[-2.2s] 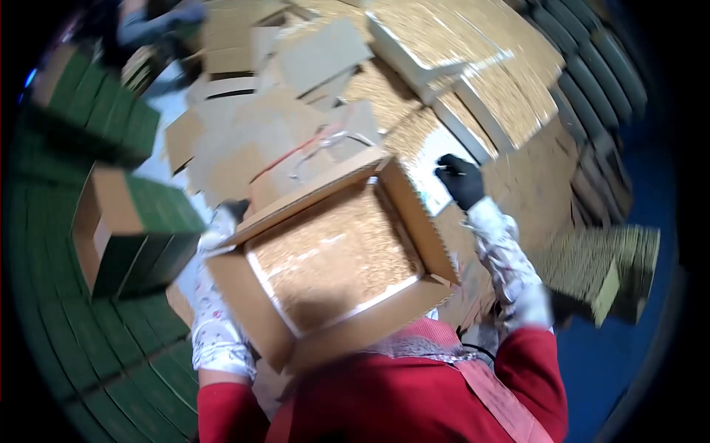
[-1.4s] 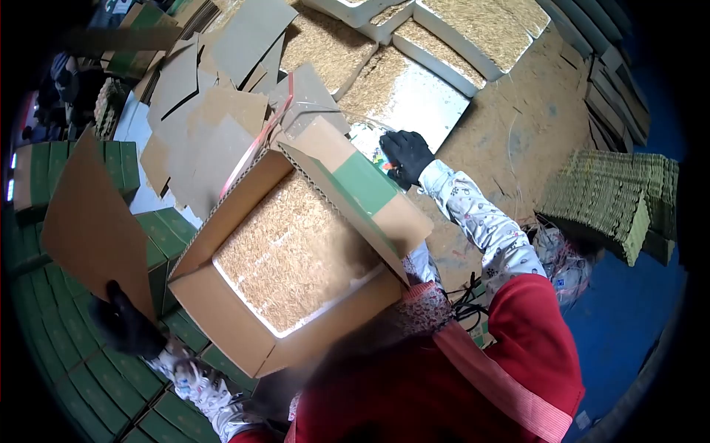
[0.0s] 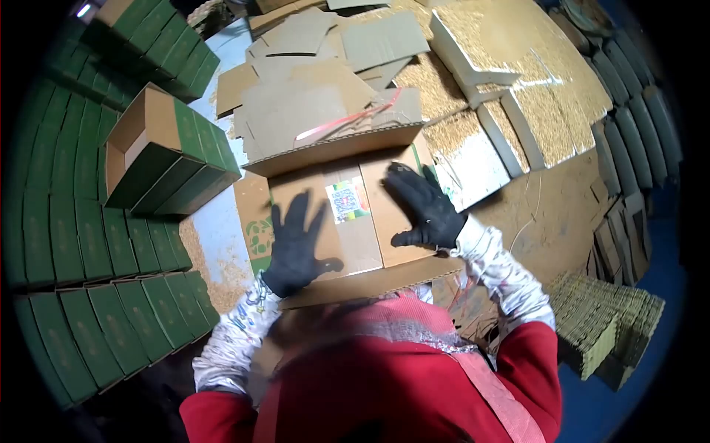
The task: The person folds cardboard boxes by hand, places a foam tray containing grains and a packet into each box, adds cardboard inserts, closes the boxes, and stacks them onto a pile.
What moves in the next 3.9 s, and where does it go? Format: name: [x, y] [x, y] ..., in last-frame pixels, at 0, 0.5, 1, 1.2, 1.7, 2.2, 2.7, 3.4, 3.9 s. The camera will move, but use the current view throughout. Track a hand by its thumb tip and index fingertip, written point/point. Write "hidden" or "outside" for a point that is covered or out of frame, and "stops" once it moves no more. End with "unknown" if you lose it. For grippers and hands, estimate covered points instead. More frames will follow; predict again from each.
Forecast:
green and brown cardboard box: [349, 216] [259, 136] [118, 141] stops
flat cardboard insert: [353, 238] [236, 154] [113, 150] [110, 149] hidden hidden hidden hidden hidden
small colorful packet: [347, 200] [258, 129] [128, 134] [122, 142] hidden hidden hidden hidden hidden
green and brown cardboard box: [257, 227] [257, 227] [257, 227] [257, 227] [306, 229] [220, 327] [226, 295] [244, 240] [295, 209]
left hand: [335, 257]/[321, 203] [166, 233]/[165, 214] [126, 200]/[126, 200] [132, 196]/[129, 202] [247, 242]/[237, 233] [298, 320]/[261, 290] [249, 312]/[195, 246] [219, 254]/[184, 221] [193, 246]/[183, 218]
right hand: [399, 237]/[395, 174] [335, 124]/[322, 124] [163, 88]/[173, 90] [157, 124]/[168, 116] [421, 182]/[433, 160] [308, 297]/[258, 253] [325, 214]/[295, 212] [363, 170]/[364, 151] [337, 285]/[295, 276]

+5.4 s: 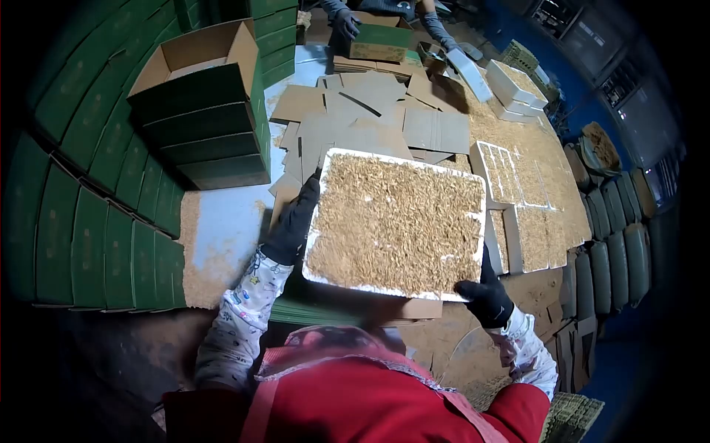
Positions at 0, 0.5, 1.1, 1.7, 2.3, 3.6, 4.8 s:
white foam tray of grain: [397, 224] [383, 236] [377, 243] [377, 243] [377, 243] hidden hidden
flat cardboard insert: hidden [350, 143] [350, 143] [367, 165] [367, 84] [365, 256] [365, 256]
small colorful packet: hidden hidden hidden [437, 257] [447, 254] [395, 239] [395, 239]
red plastic string: [403, 178] [403, 178] [403, 178] [403, 178] hidden [350, 142] [474, 320]
left hand: [310, 200]/[324, 185] [338, 180]/[333, 160] [322, 159]/[312, 146] [345, 171]/[342, 161] [359, 92]/[356, 76] [325, 168]/[307, 147] [229, 307]/[222, 298]
right hand: [460, 291]/[466, 235] [433, 280]/[441, 238] [485, 223]/[491, 225] [434, 266]/[444, 258] [459, 257]/[463, 257] [420, 199]/[424, 186] [494, 311]/[495, 307]

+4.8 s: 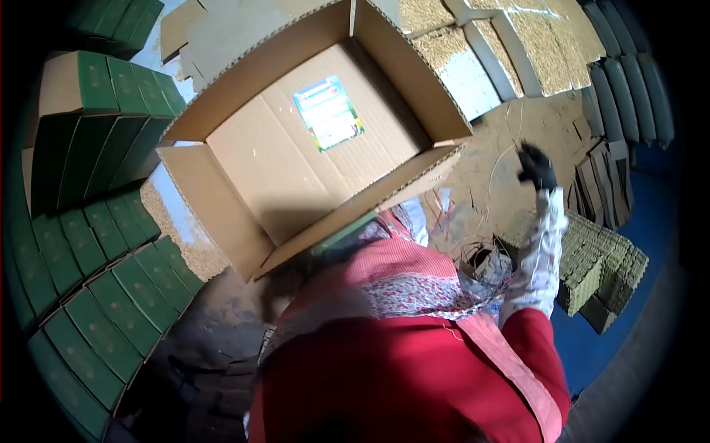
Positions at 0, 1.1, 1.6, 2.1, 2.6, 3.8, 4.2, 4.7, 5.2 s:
green and brown cardboard box: [311, 144] [184, 11] [38, 112] [32, 121] stops
flat cardboard insert: [316, 144] outside [30, 119] hidden hidden hidden hidden hidden hidden
small colorful packet: [328, 113] outside [39, 91] hidden hidden hidden hidden hidden hidden
green and brown cardboard box: [354, 145] [354, 145] [354, 145] [354, 145] [288, 128] [288, 161] [300, 154] [298, 129] [305, 125]
left hand: [214, 283]/[207, 275] [84, 205]/[79, 198] [59, 191]/[59, 192] [161, 202]/[148, 197] [163, 232]/[126, 236] [239, 235]/[213, 191] [292, 225]/[267, 160] [264, 276]/[275, 264] [194, 147]/[199, 111]
right hand: [519, 158]/[519, 149] outside/[256, 6] unknown

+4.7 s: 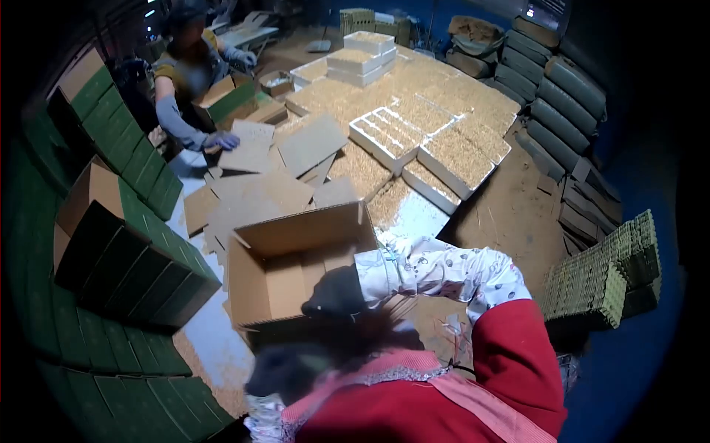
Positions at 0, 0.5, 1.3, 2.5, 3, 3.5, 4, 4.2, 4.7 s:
green and brown cardboard box: [302, 271] [305, 280] [309, 280] [317, 259] stops
white foam tray of grain: [361, 168] [361, 168] [343, 161] [316, 259] [322, 269] [322, 269] [322, 269] hidden hidden
flat cardboard insert: [250, 199] [250, 199] [250, 199] [250, 199] [250, 199] [256, 212] [337, 192] [332, 224] [309, 252]
small colorful packet: hidden hidden hidden hidden hidden [385, 239] [395, 236] [395, 237] [341, 215]
left hand: [291, 359]/[298, 354] [242, 279]/[244, 260] [244, 275]/[246, 258] [248, 279]/[236, 251] [239, 261]/[228, 256] [220, 249]/[212, 247] [287, 274]/[293, 263] [308, 301]/[311, 292] [309, 303]/[315, 280]
right hand: [328, 319]/[318, 316] [375, 205]/[371, 199] [355, 162]/[345, 164] [369, 265]/[355, 226] [391, 190]/[389, 182] [396, 250]/[384, 237] [400, 245]/[401, 240] [397, 246]/[398, 242] [365, 236]/[354, 228]

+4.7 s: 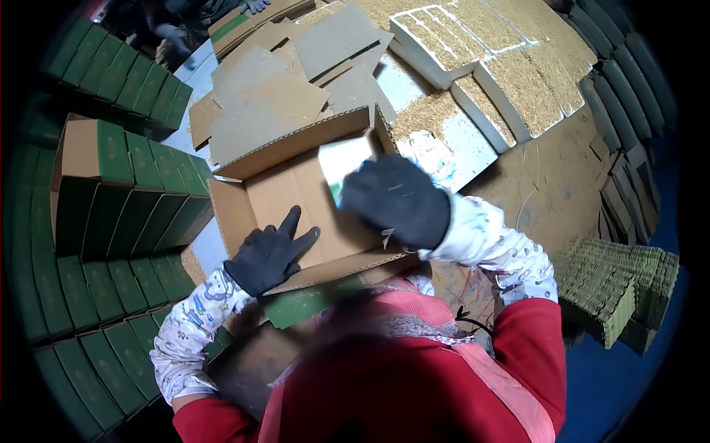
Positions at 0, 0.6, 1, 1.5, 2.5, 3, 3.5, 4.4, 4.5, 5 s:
green and brown cardboard box: [311, 205] [291, 213] [293, 210] [65, 115] [42, 239] stops
flat cardboard insert: [300, 205] [303, 212] [302, 208] [76, 71] hidden hidden hidden hidden hidden hidden
small colorful packet: [344, 166] [327, 197] [308, 189] hidden hidden hidden hidden hidden hidden hidden
green and brown cardboard box: [311, 305] [311, 305] [311, 305] [311, 305] [289, 249] [224, 332] [220, 320] [202, 323] [252, 254] [262, 222]
left hand: [297, 267]/[307, 237] [302, 251]/[270, 197] [260, 254]/[260, 235] [69, 245]/[76, 239] [233, 274]/[226, 271] [271, 351]/[238, 328] [273, 292]/[228, 258] [288, 323]/[299, 310] [269, 347]/[267, 326] [228, 252]/[220, 228]
right hand: [374, 205]/[358, 193] [381, 200]/[344, 164] [348, 177]/[350, 167] [135, 56]/[134, 66] [385, 172]/[397, 153] [258, 308]/[232, 255] [272, 268]/[263, 256] [260, 303]/[214, 291] [318, 304]/[286, 291] [298, 125]/[291, 110]

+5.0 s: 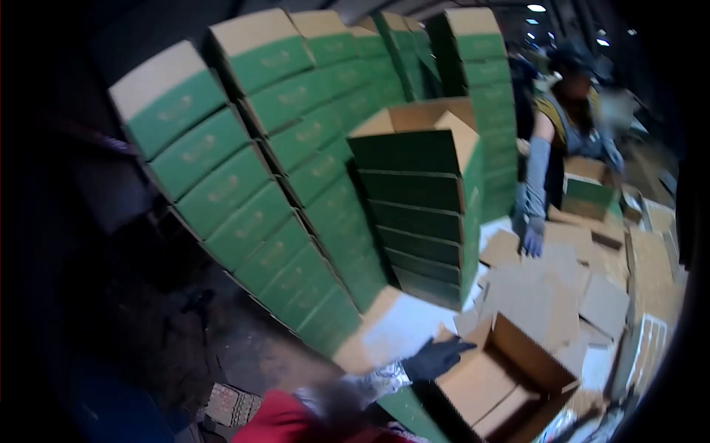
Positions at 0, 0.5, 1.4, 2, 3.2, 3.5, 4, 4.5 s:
green and brown cardboard box: [505, 382] [510, 377] [503, 399] [503, 399] [503, 399] [503, 399] [503, 399] [501, 370]
white foam tray of grain: [649, 354] [649, 354] [517, 389] [453, 421] [453, 421] [453, 421] [453, 421] hidden
flat cardboard insert: [521, 301] [521, 301] [521, 301] [521, 301] [520, 394] [501, 384] [498, 400] hidden
small colorful packet: hidden hidden hidden hidden [575, 420] [527, 392] [523, 407] [514, 377]
left hand: [455, 359]/[471, 344] [463, 358]/[477, 348] [470, 351]/[483, 332] [492, 309]/[490, 291] [459, 415]/[465, 413] [446, 416]/[467, 416] [436, 394]/[474, 386] [449, 363]/[456, 343]
right hand: [549, 338]/[556, 325] [556, 345]/[564, 335] outside/[554, 409] [534, 414]/[540, 409] [575, 421]/[576, 422] [514, 420]/[520, 409] outside/[551, 411] [537, 402]/[543, 390]

